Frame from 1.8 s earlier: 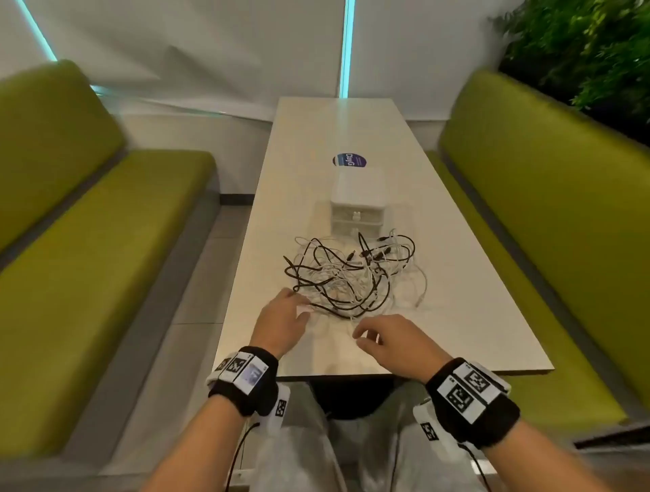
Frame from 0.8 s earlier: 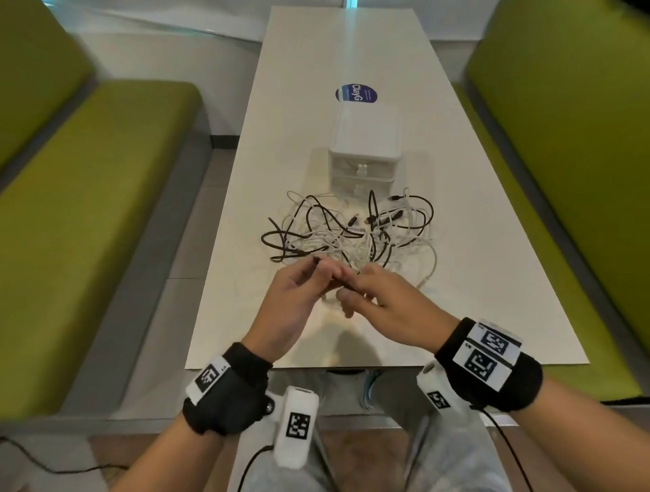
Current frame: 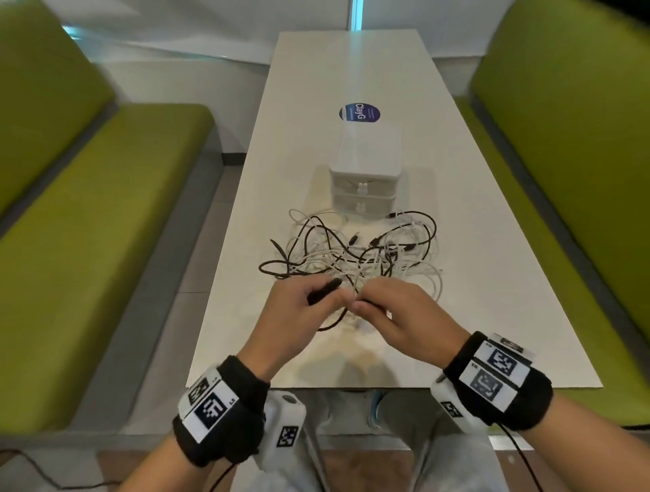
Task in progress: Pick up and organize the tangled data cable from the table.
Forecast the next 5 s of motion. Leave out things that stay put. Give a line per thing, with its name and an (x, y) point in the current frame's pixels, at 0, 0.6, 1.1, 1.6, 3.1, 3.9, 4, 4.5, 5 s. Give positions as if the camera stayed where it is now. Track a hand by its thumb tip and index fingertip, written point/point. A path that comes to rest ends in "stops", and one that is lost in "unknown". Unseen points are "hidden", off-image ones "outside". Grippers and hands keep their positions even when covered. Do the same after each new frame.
black data cable: (333, 307) (330, 294) (323, 298) (323, 280) (333, 286) (294, 294) (292, 295) (338, 281) (334, 290)
tangled bundle of black and white cables: (353, 254) (359, 257) (360, 256) (360, 255) (357, 252) (351, 259) (350, 260) (357, 243) (369, 256)
left hand: (353, 289)/(335, 312) (298, 263)/(307, 293) (294, 268)/(296, 267) (364, 297)/(347, 315) (309, 281)/(312, 284) (361, 300)/(367, 280) (366, 297)/(357, 298) (326, 260)/(324, 284) (301, 288)/(293, 304)
right hand: (354, 302)/(366, 313) (361, 302)/(376, 312) (364, 298)/(387, 313) (358, 310)/(375, 318) (372, 283)/(381, 293) (364, 305)/(368, 308) (364, 303)/(374, 310) (370, 273)/(371, 272) (391, 277)/(397, 286)

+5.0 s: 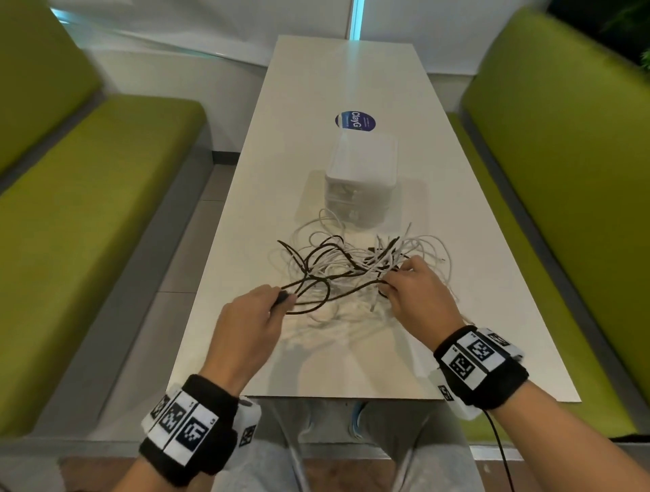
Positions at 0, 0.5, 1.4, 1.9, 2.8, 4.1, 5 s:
black data cable: (325, 297) (330, 339) (342, 291) (345, 293) (342, 280) (332, 289) (271, 298)
tangled bundle of black and white cables: (361, 264) (362, 262) (356, 247) (357, 251) (349, 253) (345, 251) (344, 251)
left hand: (292, 294)/(284, 310) (318, 286)/(316, 287) (332, 296)/(345, 303) (336, 285)/(342, 264) (330, 281)/(337, 292) (341, 291)/(320, 309) (364, 284)/(344, 297)
right hand: (382, 287)/(388, 295) (359, 307)/(371, 310) (371, 279)/(361, 282) (365, 294)/(369, 303) (357, 299)/(360, 304) (355, 286)/(348, 281) (363, 295)/(350, 292)

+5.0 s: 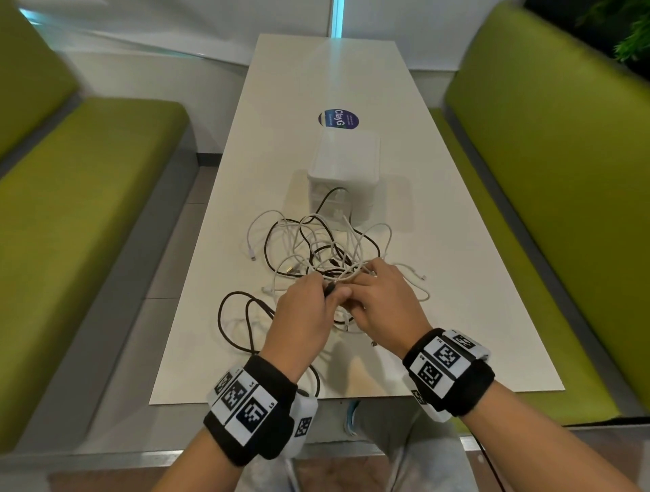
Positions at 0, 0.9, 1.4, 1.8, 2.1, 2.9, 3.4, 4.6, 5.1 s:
black data cable: (254, 301) (303, 326) (264, 305) (277, 300) (279, 300) (268, 304) (252, 306) (305, 322) (297, 323)
tangled bundle of black and white cables: (327, 251) (324, 251) (321, 256) (332, 257) (332, 260) (334, 261) (342, 255) (345, 263) (337, 266)
left hand: (348, 283)/(328, 297) (330, 319)/(288, 350) (356, 289)/(348, 319) (355, 282)/(356, 300) (353, 288)/(355, 306) (335, 291)/(336, 305) (319, 294)/(325, 310) (296, 253)/(307, 262) (288, 263)/(298, 263)
right hand: (347, 295)/(334, 292) (343, 278)/(329, 268) (354, 304)/(344, 263) (364, 267)/(367, 246) (347, 286)/(350, 254) (367, 256)/(369, 225) (397, 223)/(410, 199) (395, 260)/(374, 239) (348, 261)/(350, 241)

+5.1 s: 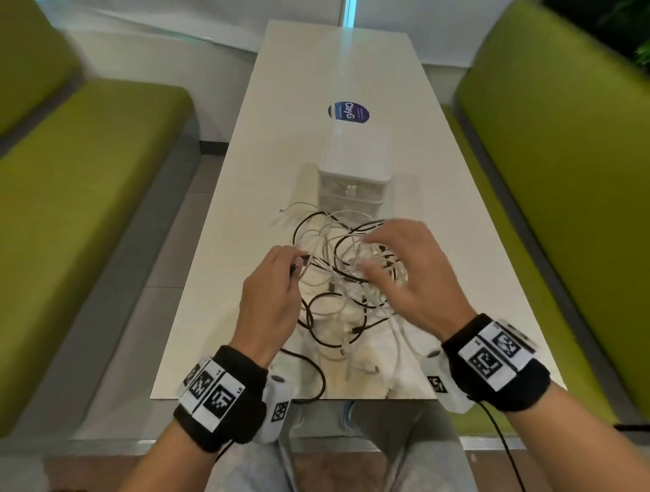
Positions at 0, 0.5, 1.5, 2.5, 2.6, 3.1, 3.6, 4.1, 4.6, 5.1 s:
black data cable: (305, 323) (284, 296) (241, 336) (255, 456) (248, 460) (252, 432) outside (274, 410) (297, 383) (292, 392)
tangled bundle of black and white cables: (348, 266) (341, 262) (365, 265) stops
white data cable: hidden hidden (309, 330) (309, 330) (309, 330) (309, 330) (309, 330) (302, 324) (318, 280) (317, 303)
left hand: (298, 261)/(308, 260) (255, 233)/(272, 245) (218, 248)/(248, 251) (256, 297)/(311, 317) (245, 301)/(311, 324) (249, 313)/(326, 359) (274, 321)/(331, 380) (296, 285)/(314, 323) (328, 283)/(330, 255) (290, 274)/(327, 283)
right hand: (362, 262)/(363, 240) (357, 259)/(354, 246) (304, 252)/(292, 263) (311, 382)/(299, 322) (296, 405)/(280, 327) (259, 452)/(275, 466) (319, 390)/(320, 391) (302, 325)/(306, 325) (316, 296)/(309, 300) (327, 316)/(337, 326)

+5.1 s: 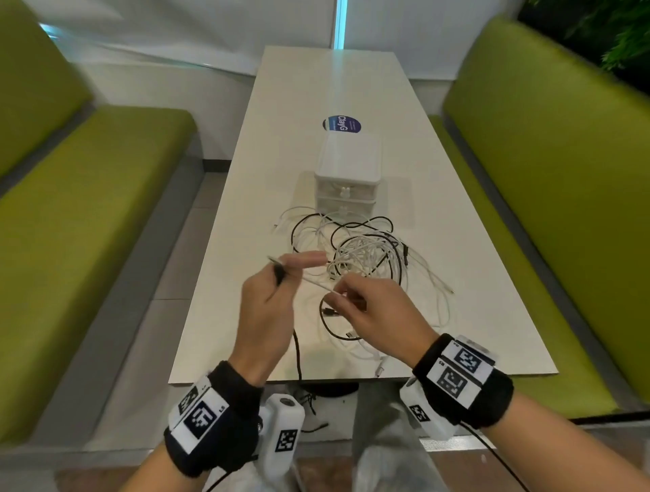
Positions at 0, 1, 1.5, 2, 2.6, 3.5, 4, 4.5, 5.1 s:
black data cable: (298, 355) (313, 378) (299, 362) (296, 367) (291, 357) (278, 345) (285, 341) (299, 389) (280, 353)
tangled bundle of black and white cables: (364, 258) (364, 258) (364, 258) (364, 258) (364, 258) (351, 253) (352, 260) (350, 253) (353, 264)
white data cable: (317, 283) (352, 332) (350, 320) (352, 330) (329, 316) (332, 321) (305, 246) (340, 257) (308, 264)
left hand: (292, 254)/(324, 263) (349, 284)/(362, 277) (338, 258)/(358, 265) (352, 306)/(368, 308) (330, 268)/(326, 297) (317, 248)/(333, 243) (313, 230)/(328, 250) (349, 269)/(344, 240) (292, 235)/(299, 251)
right hand: (326, 296)/(336, 305) (342, 322)/(363, 336) (351, 309)/(366, 323) (351, 317)/(363, 327) (336, 303)/(322, 282) (345, 252)/(343, 258) (350, 260)/(354, 269) (345, 269)/(337, 266) (357, 256)/(353, 259)

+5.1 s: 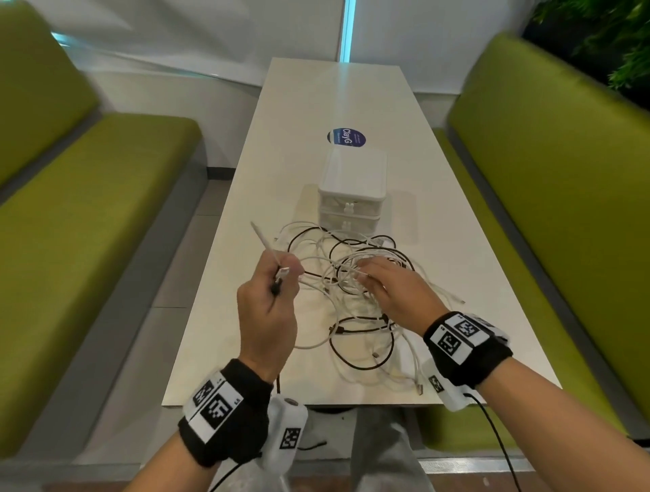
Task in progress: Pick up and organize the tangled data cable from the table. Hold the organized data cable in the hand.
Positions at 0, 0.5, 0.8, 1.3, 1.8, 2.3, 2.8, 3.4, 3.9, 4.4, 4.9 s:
black data cable: (278, 385) (288, 395) (310, 430) (289, 379) (278, 374) (274, 392) (279, 406) (272, 403) (271, 413) (257, 416) (250, 425)
tangled bundle of black and white cables: (355, 282) (359, 283) (358, 278) (361, 288) (354, 286) (360, 278) (369, 285) stops
white data cable: (310, 289) (309, 264) (353, 300) (332, 282) (319, 313) (330, 344) (334, 376) (327, 380) (316, 402) (316, 401) (311, 409)
left hand: (294, 258)/(301, 274) (302, 271)/(284, 222) (331, 301)/(367, 269) (310, 277)/(328, 229) (290, 260)/(309, 221) (311, 289)/(348, 267) (304, 305)/(345, 279) (283, 273)/(298, 242) (290, 280)/(316, 268) (275, 280)/(301, 270) (277, 290)/(301, 293)
right hand: (361, 275)/(356, 278) (361, 279)/(359, 286) (365, 289)/(351, 290) (356, 285)/(356, 291) (355, 314)/(346, 288) (374, 277)/(367, 275) (329, 333)/(331, 341) (351, 343)/(354, 357) (310, 373)/(321, 384) (350, 383)/(348, 393) (360, 414)/(374, 416)

